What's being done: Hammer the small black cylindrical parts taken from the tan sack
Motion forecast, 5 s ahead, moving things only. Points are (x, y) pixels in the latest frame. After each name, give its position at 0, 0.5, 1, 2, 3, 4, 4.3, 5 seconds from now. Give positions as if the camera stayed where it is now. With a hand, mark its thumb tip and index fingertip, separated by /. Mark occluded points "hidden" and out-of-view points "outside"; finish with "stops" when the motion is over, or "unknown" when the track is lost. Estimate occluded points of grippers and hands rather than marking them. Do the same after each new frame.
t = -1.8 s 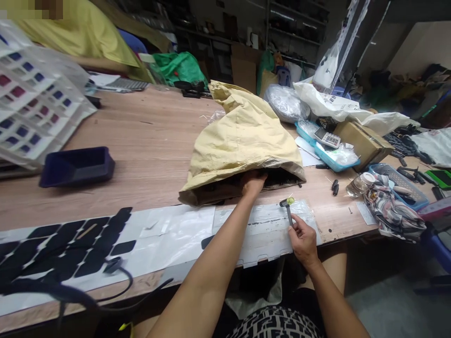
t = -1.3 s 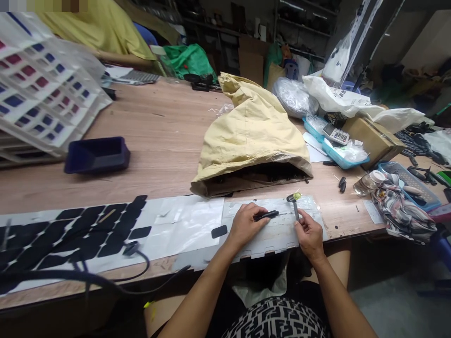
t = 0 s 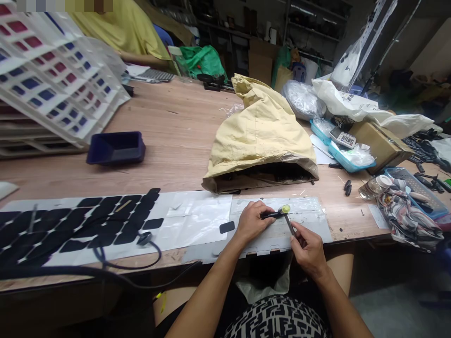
small mallet with yellow tip and black grip: (295, 233) (302, 223) (302, 222) (302, 223) (289, 238) (306, 224) stops
black cylindrical part: (271, 214) (272, 238) (270, 239) hidden hidden hidden hidden hidden
black cylindrical part: hidden hidden hidden (273, 212) (274, 218) (275, 247) hidden hidden
left hand: (272, 217)/(274, 214) (276, 243)/(277, 237) (279, 245)/(279, 237) (271, 217)/(271, 216) (272, 221)/(275, 217) (276, 252)/(278, 246) (278, 264)/(281, 249) (279, 178)/(274, 174)
right hand: (294, 235)/(289, 221) (300, 221)/(299, 209) (300, 221)/(299, 210) (300, 222)/(299, 210) (288, 244)/(282, 228) (303, 223)/(302, 211) stops

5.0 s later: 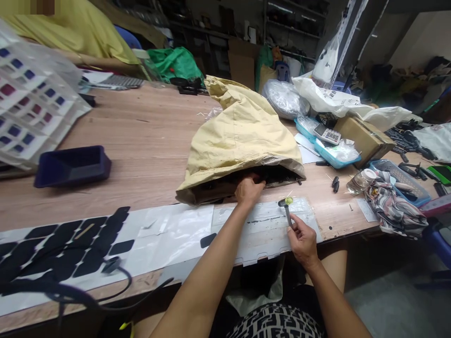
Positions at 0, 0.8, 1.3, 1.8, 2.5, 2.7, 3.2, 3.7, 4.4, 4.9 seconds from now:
small mallet with yellow tip and black grip: (292, 226) (293, 227) (282, 237) (278, 239) (289, 231) (297, 226) stops
black cylindrical part: hidden hidden hidden hidden hidden hidden hidden hidden (263, 190) (264, 222)
left hand: (264, 180)/(260, 177) (260, 221)/(260, 216) (260, 222)/(263, 216) (259, 223)/(263, 216) (258, 223)/(262, 218) (260, 223)/(262, 219) (263, 276)/(270, 266) (273, 177)/(268, 178) (264, 194)/(261, 194) (261, 225)/(262, 222)
right hand: (290, 228)/(289, 215) (290, 229)/(289, 215) (279, 243)/(275, 226) (275, 243)/(269, 227) (285, 234)/(283, 219) (292, 223)/(293, 211) stops

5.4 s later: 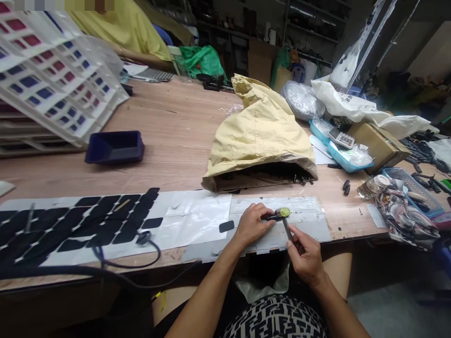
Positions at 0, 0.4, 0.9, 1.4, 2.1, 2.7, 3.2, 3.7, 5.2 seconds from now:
small mallet with yellow tip and black grip: (292, 238) (292, 237) (309, 224) (315, 218) (313, 222) stops
left hand: (272, 220)/(274, 216) (272, 220)/(276, 216) (274, 226)/(276, 222) (258, 265)/(265, 266) (267, 260)/(265, 265) stops
right hand: (290, 241)/(287, 225) (293, 241)/(287, 225) (306, 223)/(306, 211) (312, 217)/(310, 205) (317, 185)/(314, 184) (312, 198)/(309, 191) (317, 192)/(315, 194) (348, 178)/(353, 177) (337, 175)/(341, 174)

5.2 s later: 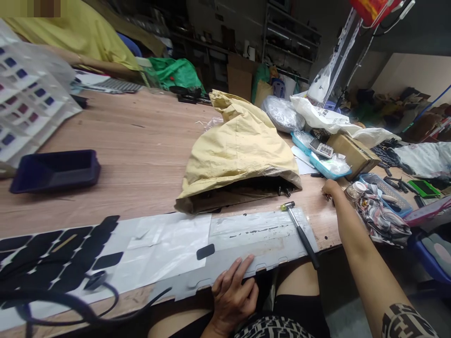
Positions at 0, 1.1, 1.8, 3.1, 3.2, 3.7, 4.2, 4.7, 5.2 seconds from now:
left hand: (255, 280)/(252, 291) (273, 210)/(272, 205) (272, 208)/(272, 202) (273, 207)/(273, 200) stops
right hand: (320, 182)/(324, 181) (281, 194)/(277, 193) (281, 196)/(278, 196) (283, 193)/(282, 191) (283, 192)/(281, 191) (286, 191)/(281, 189) (285, 192)/(284, 191) (281, 197)/(278, 195) (280, 200)/(275, 199)

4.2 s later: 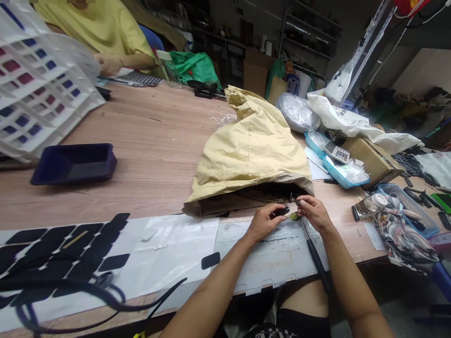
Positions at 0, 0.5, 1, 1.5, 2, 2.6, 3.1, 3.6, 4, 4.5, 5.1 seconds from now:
black cylindrical part: (280, 212) (280, 212) (283, 211) (286, 214) (285, 213) (284, 215) (284, 217) (283, 213) (288, 219) (284, 223) (287, 215)
left hand: (285, 216)/(286, 209) (285, 217)/(287, 209) (283, 215)/(289, 209) (283, 218)/(291, 211) (283, 216)/(289, 211) (282, 218)/(289, 212) (283, 220)/(290, 216) (284, 217)/(290, 210) (287, 222)/(294, 217) (288, 227)/(292, 227) (289, 221)/(295, 214)
right hand: (299, 202)/(298, 200) (294, 208)/(292, 204) (293, 210)/(288, 209) (294, 213)/(289, 212) (294, 211)/(288, 210) (292, 214)/(286, 213) (291, 216)/(285, 215) (291, 216)/(285, 207) (295, 197)/(289, 194) (278, 201)/(271, 202) (296, 204)/(288, 202)

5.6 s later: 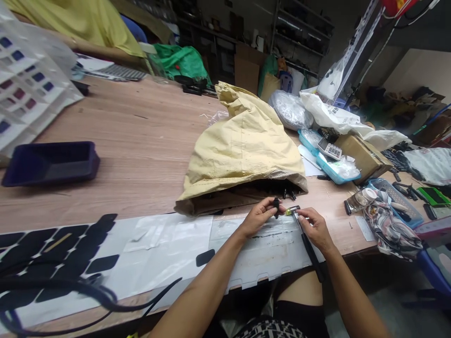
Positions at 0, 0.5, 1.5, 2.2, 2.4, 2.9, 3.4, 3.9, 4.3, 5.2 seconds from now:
black cylindrical part: (276, 206) (275, 211) (271, 216) (269, 214) (271, 222) (268, 225) (269, 224) (271, 223) stops
left hand: (279, 208)/(281, 202) (278, 209)/(278, 199) (276, 212)/(279, 204) (278, 220)/(275, 211) (276, 225)/(278, 220) (268, 225)/(270, 221) (269, 226)/(272, 222) (268, 222)/(272, 221) (268, 220)/(270, 223) (266, 216)/(266, 223)
right hand: (300, 216)/(295, 212) (304, 219)/(300, 216) (303, 221)/(299, 216) (305, 233)/(305, 229) (304, 240)/(304, 236) (308, 241)/(308, 241) (301, 254)/(298, 234) stops

